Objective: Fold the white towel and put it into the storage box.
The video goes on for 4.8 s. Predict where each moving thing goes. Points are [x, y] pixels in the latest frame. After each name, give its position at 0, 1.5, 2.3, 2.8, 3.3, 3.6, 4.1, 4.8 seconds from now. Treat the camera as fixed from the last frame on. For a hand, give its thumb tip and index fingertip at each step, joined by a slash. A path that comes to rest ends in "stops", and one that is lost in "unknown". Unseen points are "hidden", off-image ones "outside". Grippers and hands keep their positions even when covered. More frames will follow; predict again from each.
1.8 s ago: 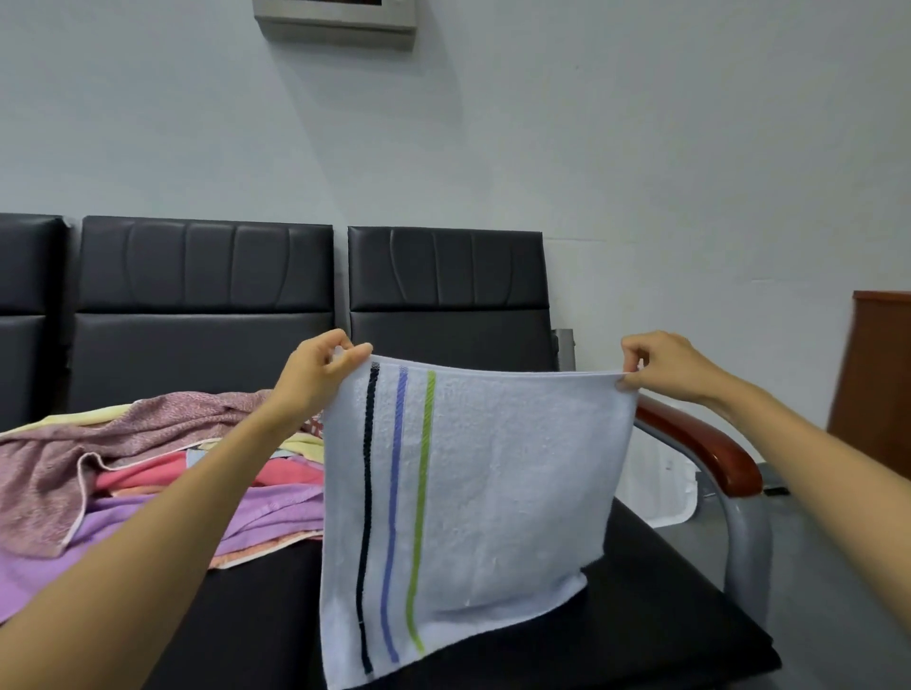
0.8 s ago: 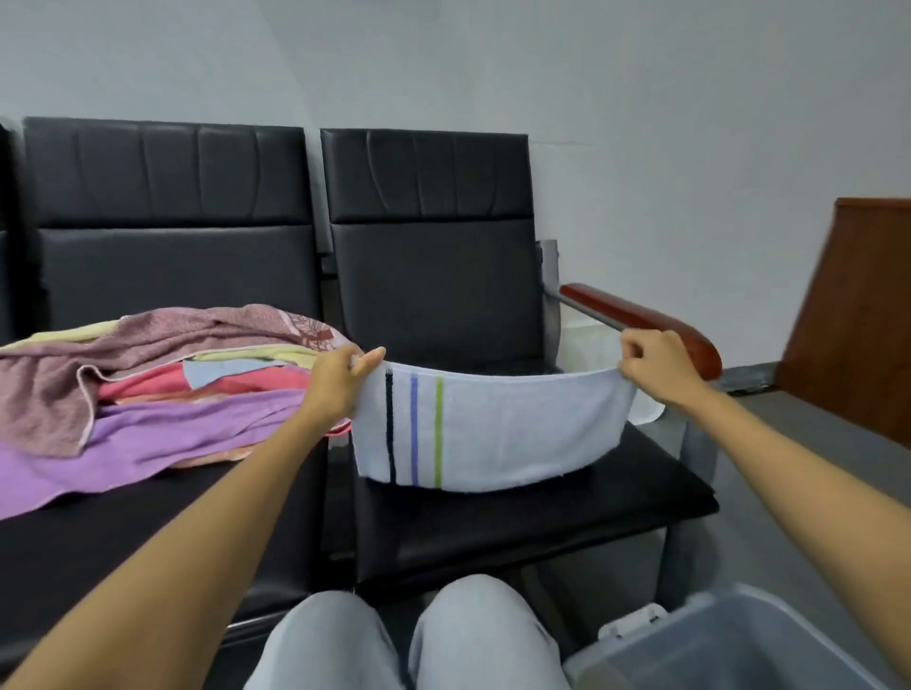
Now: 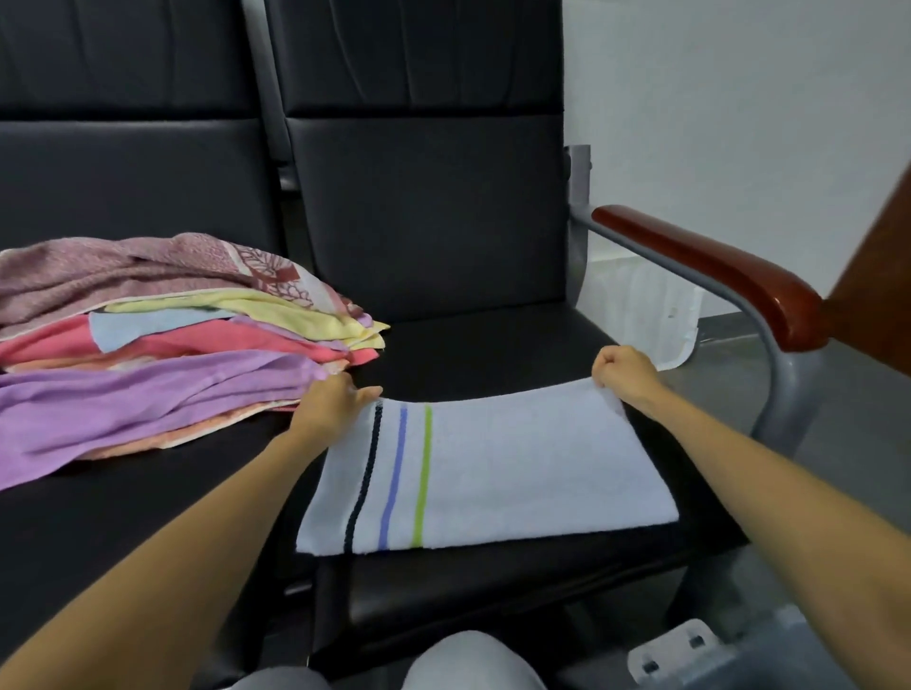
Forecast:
white striped towel: [491, 469] [481, 489] [482, 476] [626, 542] outside outside outside outside
left hand: [376, 383]/[350, 394] [506, 379]/[509, 389] [421, 434]/[399, 421] [561, 483]/[571, 476] outside outside outside outside
right hand: [607, 373]/[595, 380] [546, 378]/[510, 422] [530, 429]/[562, 417] [662, 520]/[644, 509] outside outside outside outside

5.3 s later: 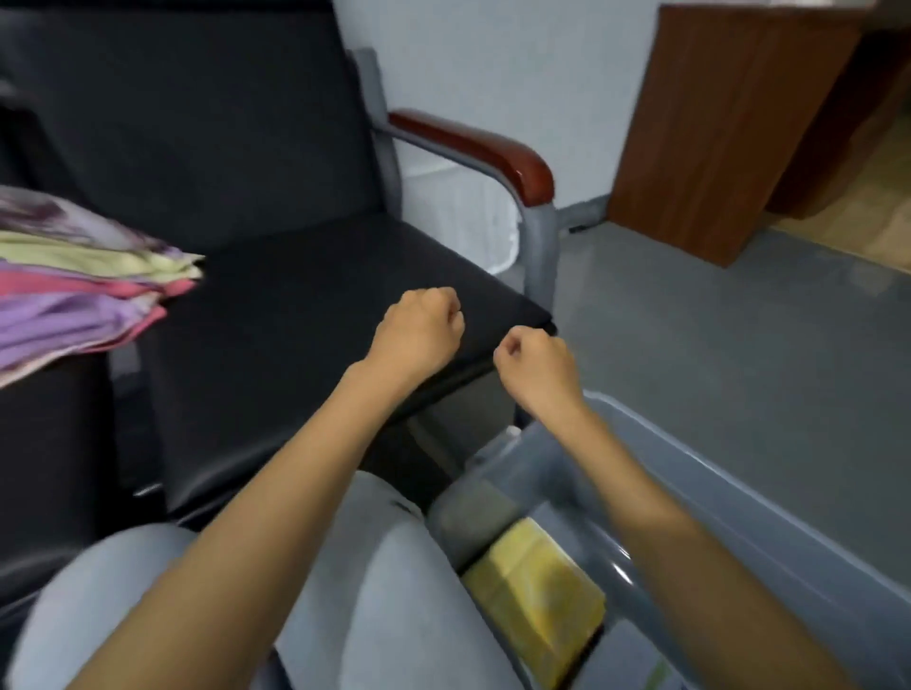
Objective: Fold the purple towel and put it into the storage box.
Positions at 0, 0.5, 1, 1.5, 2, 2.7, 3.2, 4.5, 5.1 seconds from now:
purple towel: [64, 322] [64, 322] outside outside outside [107, 390] [166, 347] [301, 321] [273, 325]
left hand: [454, 305]/[454, 305] [57, 343]/[71, 351] outside outside [208, 240]/[223, 262] [140, 323]/[139, 334] [245, 299]/[212, 296] [300, 326]/[294, 333] [222, 252]/[246, 253]
right hand: [503, 349]/[497, 362] [142, 326]/[140, 340] [64, 347]/[45, 320] [134, 275]/[115, 287] [348, 275]/[352, 241] [316, 229]/[317, 239] [311, 231]/[303, 231] [336, 258]/[301, 253] [326, 276]/[320, 283]

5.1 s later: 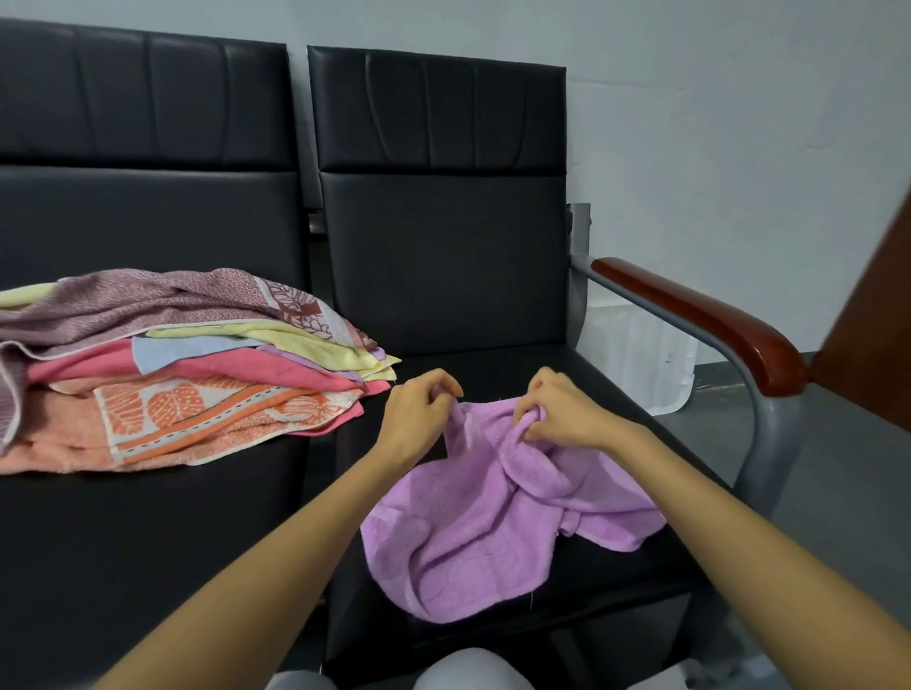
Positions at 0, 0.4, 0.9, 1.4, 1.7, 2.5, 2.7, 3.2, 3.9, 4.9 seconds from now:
purple towel: [495, 512] [496, 504] [481, 507] [459, 499] [467, 496] [418, 373] [448, 324] [459, 398] [485, 338] [479, 480]
left hand: [440, 389]/[458, 392] [435, 383]/[443, 371] [387, 413]/[369, 434] [401, 397]/[406, 416] [372, 383]/[382, 391] [207, 196]/[236, 207] [190, 133]/[217, 164] [206, 135]/[229, 166] [234, 147]/[256, 178] [375, 364]/[383, 346]
right hand: [523, 429]/[514, 433] [493, 412]/[497, 422] [453, 393]/[450, 412] [419, 359]/[406, 380] [433, 391]/[455, 398] [649, 215]/[634, 210] [684, 162]/[652, 146] [767, 146]/[746, 130] [760, 171]/[763, 181] [560, 369]/[563, 342]

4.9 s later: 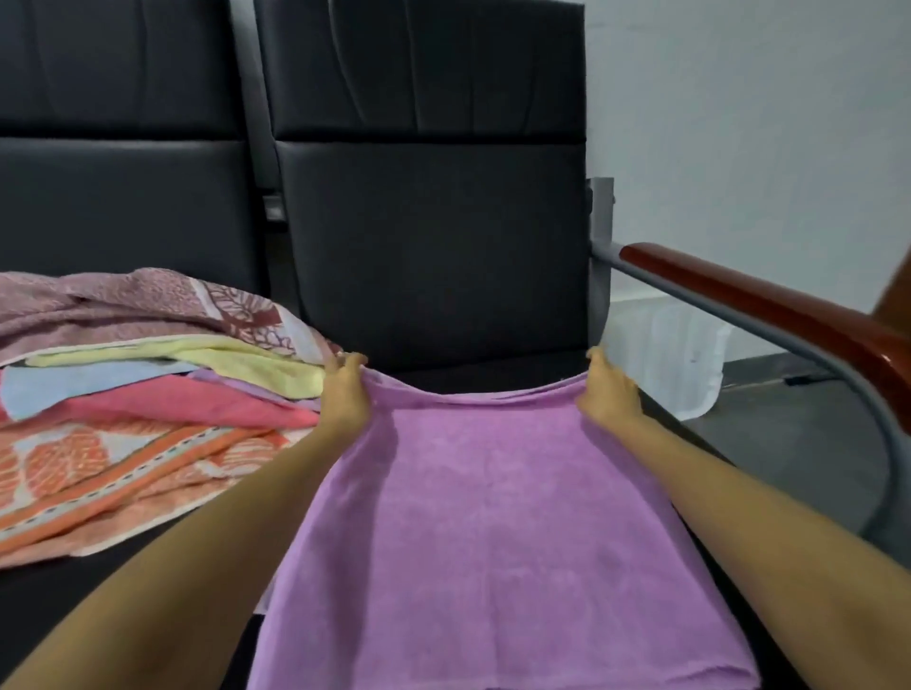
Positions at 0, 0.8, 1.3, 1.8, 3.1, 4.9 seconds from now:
purple towel: [491, 541] [493, 559] [486, 529] [595, 478] outside [476, 673]
left hand: [351, 388]/[362, 363] [360, 668]/[386, 595] [313, 581]/[325, 545] [51, 9]/[105, 52] [304, 537]/[303, 575] [479, 411]/[468, 432]
right hand: [592, 388]/[593, 352] [617, 655]/[611, 616] [725, 553]/[701, 529] outside [852, 537]/[829, 565] [527, 470]/[489, 474]

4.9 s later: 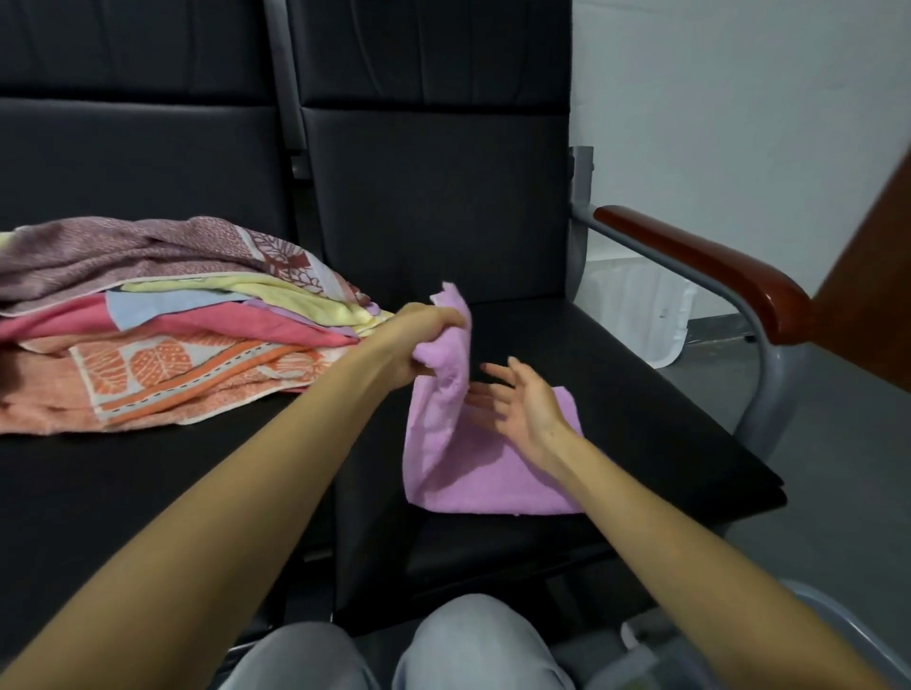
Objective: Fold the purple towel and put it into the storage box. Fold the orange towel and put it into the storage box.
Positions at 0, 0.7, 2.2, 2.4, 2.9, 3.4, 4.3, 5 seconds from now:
purple towel: [470, 448] [514, 450] outside outside outside outside hidden hidden
orange patterned towel: [135, 381] [135, 381] hidden hidden hidden hidden [92, 389] [85, 400]
left hand: [474, 314]/[466, 325] [499, 427]/[494, 404] outside outside outside [733, 675]/[722, 668] [230, 391]/[234, 377] [247, 334]/[238, 362]
right hand: [506, 361]/[480, 369] [580, 421]/[580, 404] outside outside outside outside [311, 382]/[294, 384] [270, 377]/[282, 307]

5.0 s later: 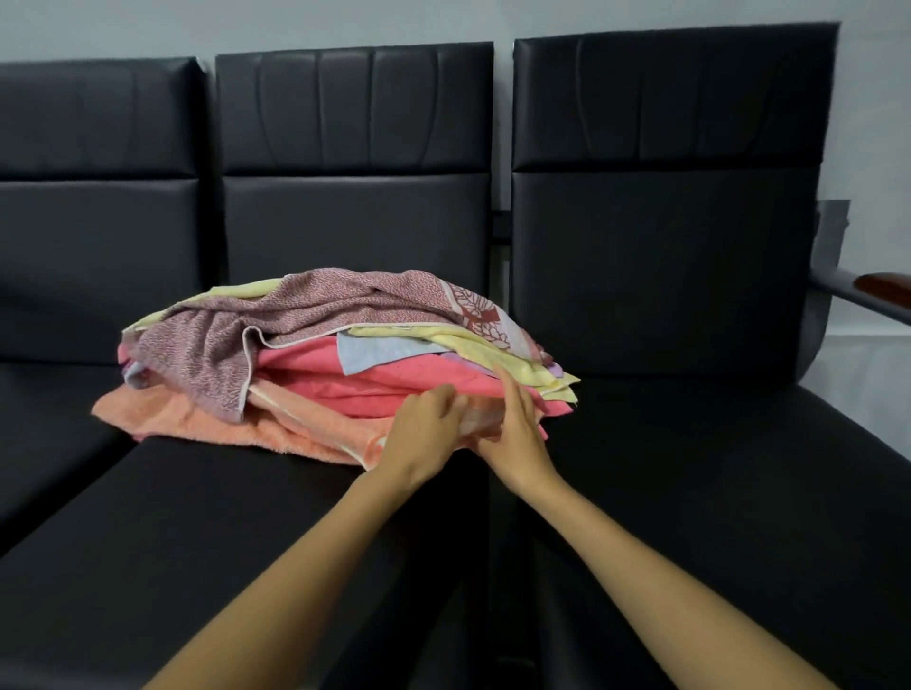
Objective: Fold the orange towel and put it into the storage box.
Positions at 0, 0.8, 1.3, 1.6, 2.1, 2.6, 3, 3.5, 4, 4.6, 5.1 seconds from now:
orange patterned towel: [306, 424] [460, 529] [541, 573] [596, 540] [610, 538] [706, 480] [687, 498] [704, 543] [724, 540] [742, 552] [671, 578]
left hand: [462, 393]/[454, 421] [601, 544]/[585, 541] [840, 591]/[832, 602] [643, 537]/[630, 510] [696, 513]/[672, 479] [737, 462]/[725, 438] [590, 492]/[548, 479] [649, 493]/[640, 424] [577, 507]/[607, 514] [619, 539]/[621, 545] [556, 395]/[566, 403]
right hand: [469, 436]/[488, 366] [788, 451]/[761, 460] [864, 629]/[810, 554] [887, 506]/[871, 480] [869, 438]/[853, 449] [844, 435]/[857, 429] [746, 481]/[752, 459] [690, 491]/[695, 493] [668, 578]/[679, 579] [676, 570]/[649, 570] [685, 545]/[681, 524]

